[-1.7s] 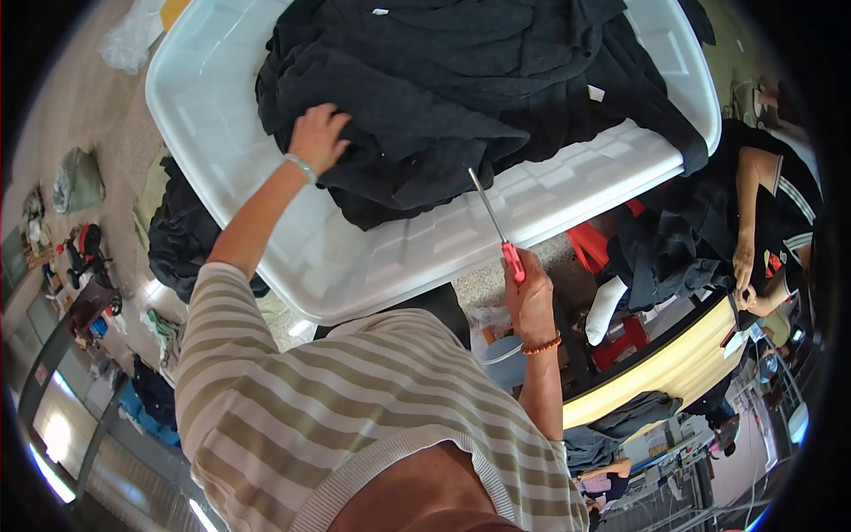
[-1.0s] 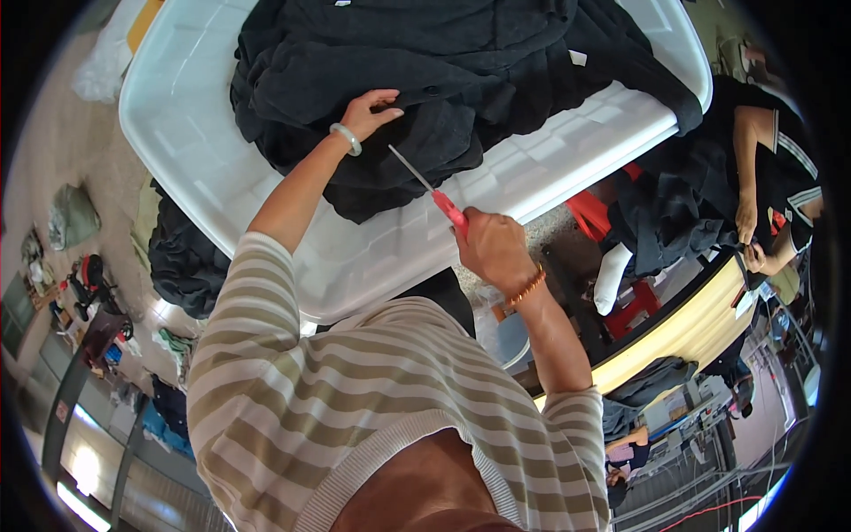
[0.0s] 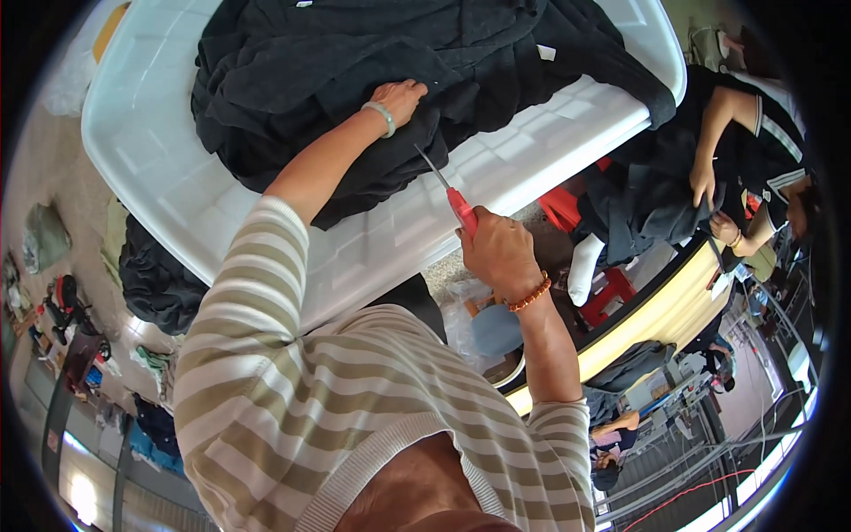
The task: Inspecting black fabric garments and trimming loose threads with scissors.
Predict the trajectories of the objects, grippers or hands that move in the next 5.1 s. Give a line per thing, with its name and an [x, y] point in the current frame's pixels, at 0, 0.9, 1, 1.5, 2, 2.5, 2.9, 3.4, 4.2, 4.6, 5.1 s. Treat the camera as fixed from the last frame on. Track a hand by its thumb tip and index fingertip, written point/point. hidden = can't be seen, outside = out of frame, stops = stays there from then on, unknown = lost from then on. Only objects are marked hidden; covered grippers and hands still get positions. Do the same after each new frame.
red-handled tool with long metal tip: [457, 203] [447, 225] [440, 224] [412, 217] [401, 218] [413, 235] [369, 260] [476, 323] [554, 369] [535, 304] [536, 237]
black buttoned cardigan: [359, 86] [359, 85] [359, 85] [347, 102] [327, 94] [329, 101] [377, 100] [530, 371] [631, 386] stops
black buttoned cardigan: hidden hidden hidden hidden hidden hidden hidden hidden [425, 77] [425, 77] [390, 20]
left hand: [416, 102]/[420, 90] [378, 128]/[385, 117] [379, 136]/[385, 124] [290, 129]/[270, 133] [354, 163]/[347, 151] [258, 145]/[250, 127] [251, 156]/[240, 120] [544, 494]/[575, 493] [557, 348]/[563, 334] [469, 190]/[466, 175] [411, 85]/[411, 58]
right hand: [464, 230]/[478, 227] [456, 249]/[468, 247] [454, 246]/[466, 244] [423, 241]/[435, 235] [414, 244]/[426, 234] [432, 259]/[435, 248] [395, 279]/[395, 267] [534, 356]/[544, 338] [543, 376]/[548, 372] [528, 319]/[537, 302] [527, 253]/[533, 229]

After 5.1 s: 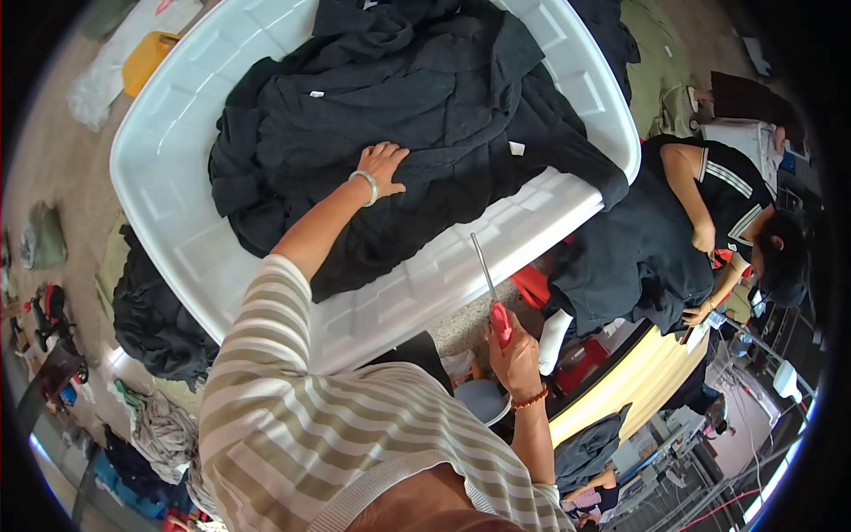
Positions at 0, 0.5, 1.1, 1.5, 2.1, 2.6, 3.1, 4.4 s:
red-handled tool with long metal tip: [499, 315] [486, 286] [518, 296] [520, 300] [525, 301] [522, 309] [518, 315] [468, 271]
black buttoned cardigan: [386, 120] [351, 167] [389, 215] [348, 150] [391, 138] [379, 156] [367, 172] [351, 175]
left hand: [400, 179]/[401, 153] [344, 296]/[339, 284] [325, 238]/[323, 238] [170, 160]/[193, 150] unknown
right hand: [491, 329]/[496, 309] [483, 301]/[488, 281] [515, 314]/[520, 295] [514, 318]/[521, 298] [518, 319]/[526, 301] [515, 328]/[526, 308] [507, 329]/[514, 312] [474, 291]/[474, 270]

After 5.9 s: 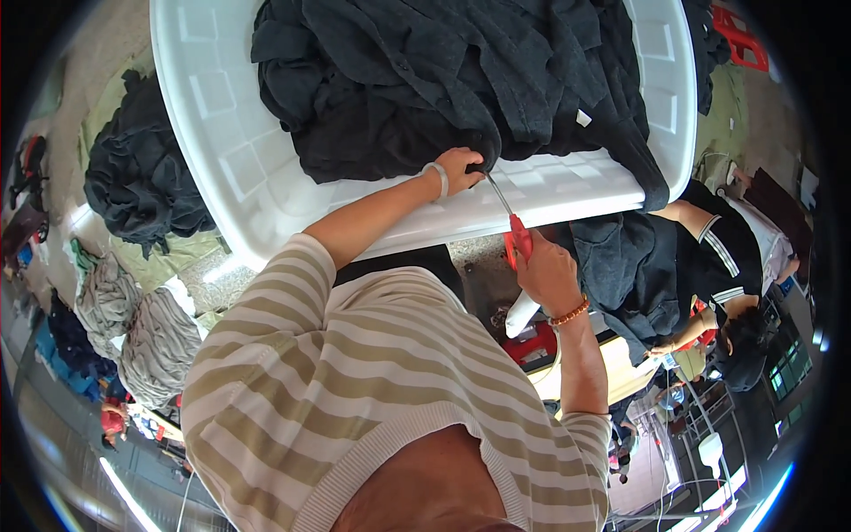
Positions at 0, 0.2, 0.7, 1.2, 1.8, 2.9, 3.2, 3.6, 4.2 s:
red-handled tool with long metal tip: [517, 230] [522, 211] [466, 147] [457, 122] [458, 144] hidden hidden [523, 427] [518, 326]
black buttoned cardigan: [439, 73] [436, 65] [428, 41] [426, 50] [424, 54] [554, 346] [554, 464] [521, 474] [540, 430]
left hand: [478, 179]/[478, 164] [459, 151]/[453, 135] [404, 68]/[402, 70] [386, 34]/[353, 29] [357, 34]/[333, 30] [451, 442]/[490, 438] [504, 469]/[521, 474] [473, 426]/[484, 427] [474, 260]/[477, 245]
right hand: [520, 252]/[528, 236] [519, 236]/[528, 218] [469, 172]/[478, 154] [458, 144]/[471, 133] [462, 164]/[470, 152] [497, 288]/[502, 280] [553, 422]/[560, 419] [511, 425]/[511, 425] [502, 326]/[495, 333]

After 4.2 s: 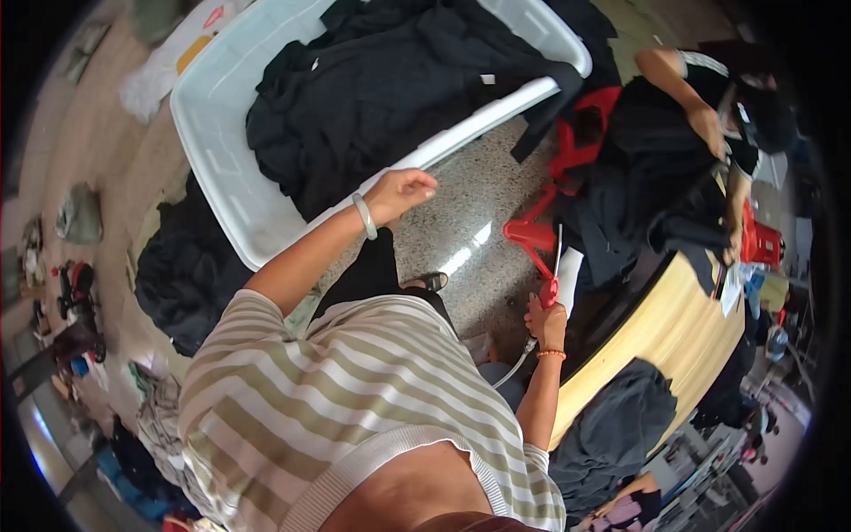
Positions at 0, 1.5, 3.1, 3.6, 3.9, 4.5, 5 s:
red-handled tool with long metal tip: [551, 287] [479, 135] [477, 124] [522, 151] [518, 154] [497, 134] [493, 136]
black buttoned cardigan: [372, 100] [347, 68] [381, 66] [410, 90] [411, 87] [370, 95] [374, 81]
left hand: [432, 192]/[434, 185] [330, 94]/[319, 77] [448, 140]/[456, 127] [397, 103]/[392, 69] [394, 64]/[366, 66] [315, 211]/[324, 197] [370, 122]/[351, 95]
right hand: [532, 294]/[532, 308] [467, 147]/[467, 156] [465, 142]/[465, 131] [507, 168]/[503, 161] [505, 167]/[501, 162] [488, 153]/[483, 145] [486, 157]/[481, 149]

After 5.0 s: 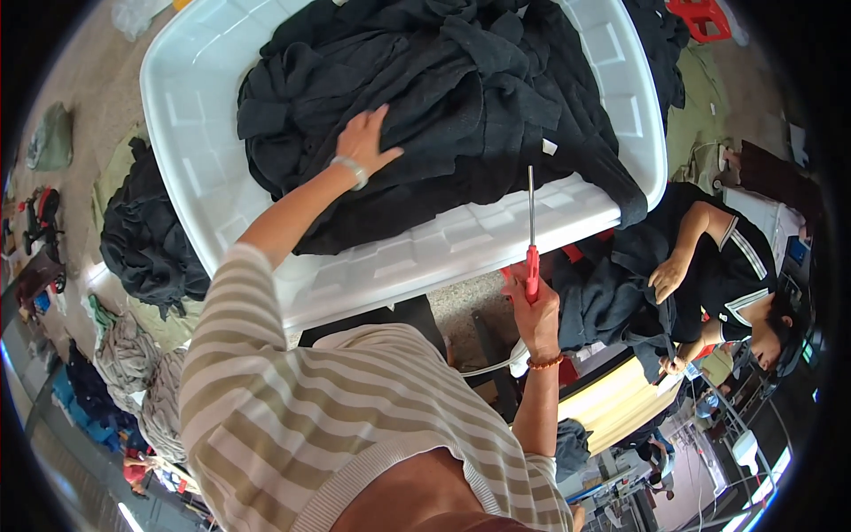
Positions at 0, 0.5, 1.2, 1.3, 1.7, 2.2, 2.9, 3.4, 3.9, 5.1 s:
red-handled tool with long metal tip: [532, 263] [529, 257] [480, 173] [455, 152] [478, 105] [441, 123] [476, 96] [432, 199] [412, 171] [425, 227]
black buttoned cardigan: [419, 113] [429, 132] [381, 153] [380, 149] [371, 160] [377, 167] [372, 144] [389, 131] [387, 123] [391, 130]
left hand: [395, 151]/[381, 108] [409, 128]/[420, 121] [392, 135]/[396, 120] [395, 142]/[394, 133] [300, 199]/[297, 190] [327, 172]/[321, 157] [289, 93]/[293, 85] [326, 76]/[314, 74] [354, 97]/[346, 98] [386, 161]/[384, 162]
right hand: [516, 286]/[514, 271] [513, 276]/[512, 260] [467, 199]/[472, 196] [447, 177]/[452, 175] [468, 130]/[487, 129] [437, 147]/[457, 141] [482, 128]/[493, 127] [444, 217]/[459, 212] [415, 185]/[422, 169] [437, 243]/[446, 231]

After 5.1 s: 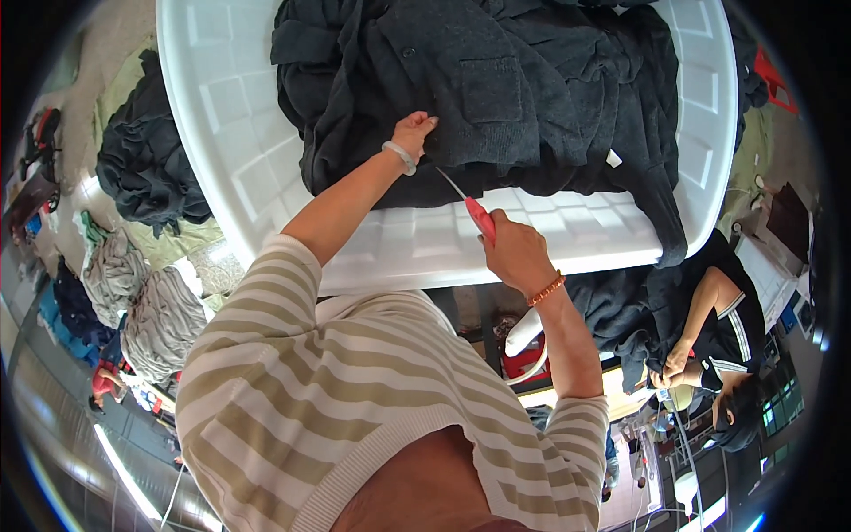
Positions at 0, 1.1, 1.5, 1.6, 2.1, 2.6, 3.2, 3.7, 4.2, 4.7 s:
red-handled tool with long metal tip: [477, 214] hidden hidden hidden [520, 383] [542, 331] [556, 281] [554, 250] [549, 260] [544, 275]
black buttoned cardigan: [452, 86] [442, 181] [593, 392] [585, 461] [587, 417] stops
black knit garment: hidden hidden [545, 530] [545, 530] [545, 530] [545, 530] [504, 58] [521, 117] [512, 122] [514, 107]
left hand: [439, 119]/[436, 119] [428, 461]/[468, 465] [522, 498]/[546, 506] [532, 490]/[556, 495] [491, 405]/[506, 393] [483, 227]/[491, 209] [401, 51]/[402, 30] [490, 246]/[494, 220] [416, 53]/[406, 5] [459, 73]/[508, 42]
right hand: [486, 234]/[498, 224] [486, 290]/[497, 271] [564, 469]/[577, 469] [570, 483]/[580, 485] [507, 387]/[516, 384] [527, 342]/[549, 328] [546, 294]/[556, 266] [546, 267]/[552, 236] [539, 274]/[550, 248] [534, 286]/[544, 264]

